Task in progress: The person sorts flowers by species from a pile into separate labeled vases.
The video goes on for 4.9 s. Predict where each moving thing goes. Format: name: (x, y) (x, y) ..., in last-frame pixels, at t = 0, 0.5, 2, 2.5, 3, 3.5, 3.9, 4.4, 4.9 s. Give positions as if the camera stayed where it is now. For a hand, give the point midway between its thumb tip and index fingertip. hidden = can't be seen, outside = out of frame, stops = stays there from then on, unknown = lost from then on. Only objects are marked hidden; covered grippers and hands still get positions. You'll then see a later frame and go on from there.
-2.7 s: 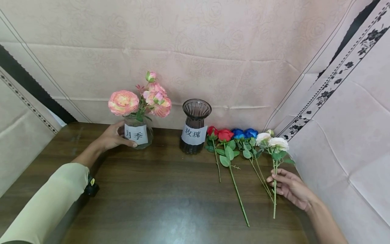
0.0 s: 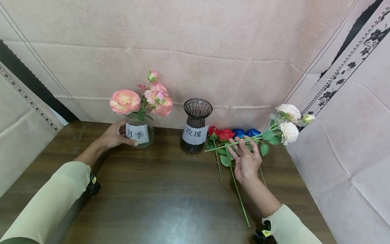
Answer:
white rose sprig with two blooms and a bud: (280, 129) (269, 122) (241, 109) (231, 98) (217, 89) (209, 85) (199, 93) (164, 79) (149, 83)
right hand: (241, 137) (230, 131) (194, 115) (183, 106) (173, 99) (166, 98) (157, 103) (144, 112) (145, 128)

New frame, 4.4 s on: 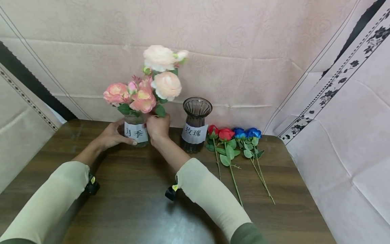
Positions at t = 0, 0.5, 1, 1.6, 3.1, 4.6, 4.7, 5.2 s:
white rose sprig with two blooms and a bud: (163, 77) (148, 81) stops
left hand: (134, 130) (135, 131) (134, 131) (129, 127) (136, 147) (176, 138) (177, 137) (184, 135)
right hand: (142, 111) (144, 127) (154, 139) (170, 144) (226, 138) (257, 147) (258, 149) (260, 159)

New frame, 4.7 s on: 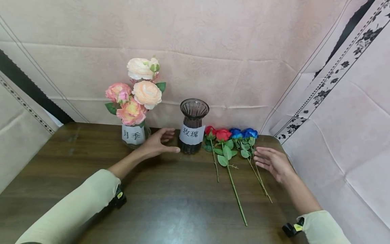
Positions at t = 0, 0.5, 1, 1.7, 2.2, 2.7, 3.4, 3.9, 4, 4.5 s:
blue rose: (251, 147) (251, 147) (251, 147) (252, 147) (252, 147) (253, 148) (264, 138) (265, 128) (266, 127) (269, 123)
left hand: (175, 138) (181, 137) (186, 136) (187, 136) (189, 133) stops
right hand: (254, 148) (257, 158) (251, 166) (253, 167) (252, 168) (251, 171) (247, 158) (241, 147) (241, 146) (240, 137)

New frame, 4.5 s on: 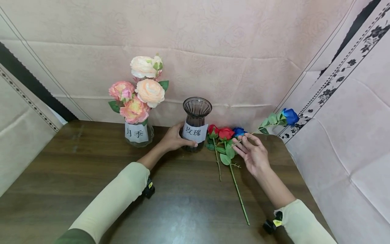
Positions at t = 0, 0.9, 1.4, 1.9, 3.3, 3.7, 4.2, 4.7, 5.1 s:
blue rose: (274, 122) (280, 111) (282, 103) (279, 98) (237, 89) (205, 104) stops
right hand: (243, 136) (243, 117) (242, 106) (238, 101) (209, 102) (212, 112) (226, 117) (241, 124) (250, 132)

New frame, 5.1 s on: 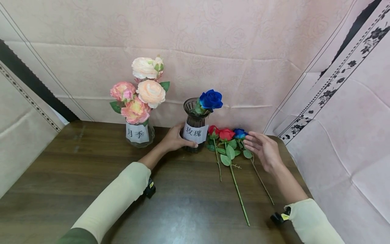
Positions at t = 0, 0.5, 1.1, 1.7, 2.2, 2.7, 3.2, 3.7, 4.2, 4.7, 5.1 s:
blue rose: (244, 147) (244, 147) (244, 147) (246, 147) (247, 146) (247, 146) (245, 146) (253, 143) (265, 140) (271, 136) (277, 134)
right hand: (250, 133) (257, 144) (258, 160) (253, 172) (254, 171) (252, 170) (249, 168) (246, 159) (248, 152) (249, 144) (250, 138)

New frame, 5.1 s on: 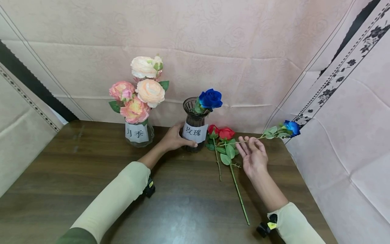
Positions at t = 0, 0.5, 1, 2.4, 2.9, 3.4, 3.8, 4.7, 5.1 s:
blue rose: (277, 133) (282, 127) (282, 114) (266, 83) (265, 73) (258, 79) (252, 80) (277, 75) (256, 78)
right hand: (250, 137) (253, 130) (250, 118) (231, 99) (230, 95) (223, 99) (218, 101) (239, 94) (221, 100)

